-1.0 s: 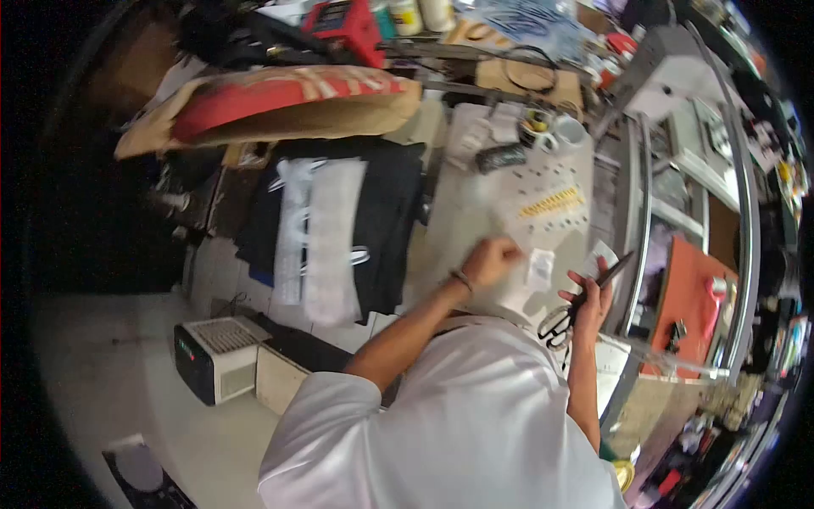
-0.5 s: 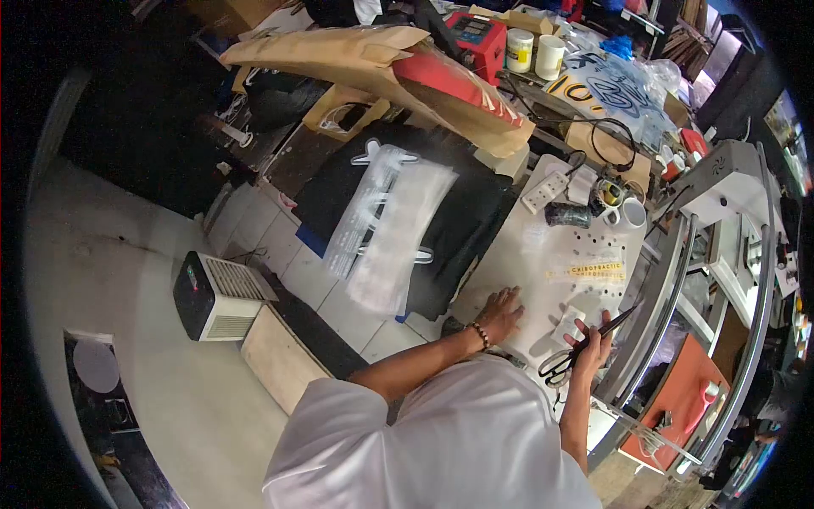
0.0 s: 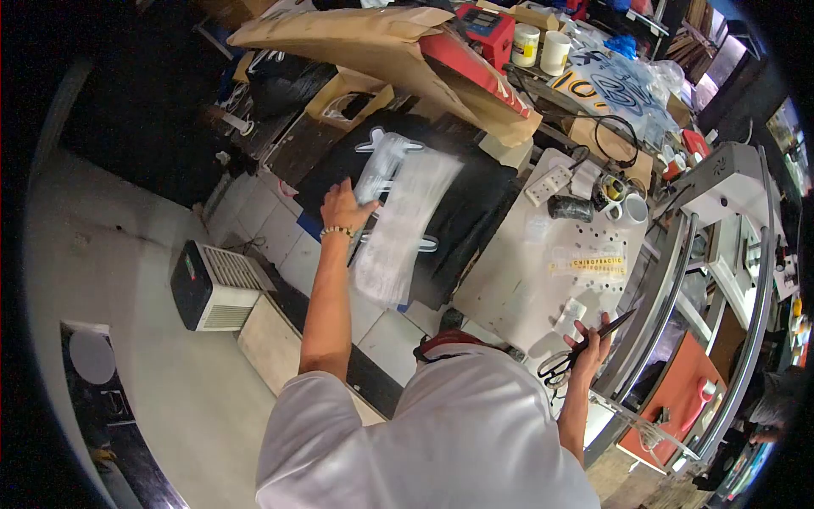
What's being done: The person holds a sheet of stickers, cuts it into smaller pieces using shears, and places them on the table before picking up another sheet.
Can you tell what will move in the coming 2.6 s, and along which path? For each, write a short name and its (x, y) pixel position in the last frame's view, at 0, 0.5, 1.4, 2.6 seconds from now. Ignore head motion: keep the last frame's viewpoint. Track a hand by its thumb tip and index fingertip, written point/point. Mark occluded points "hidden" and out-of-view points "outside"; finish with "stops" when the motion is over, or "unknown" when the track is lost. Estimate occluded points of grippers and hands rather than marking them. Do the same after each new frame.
bunch of translucent white sheets: (402, 221) (410, 220) (461, 266) (361, 179)
left hand: (369, 200)/(348, 178) (416, 235)/(391, 207) (498, 279)/(502, 254) (481, 255)/(479, 254)

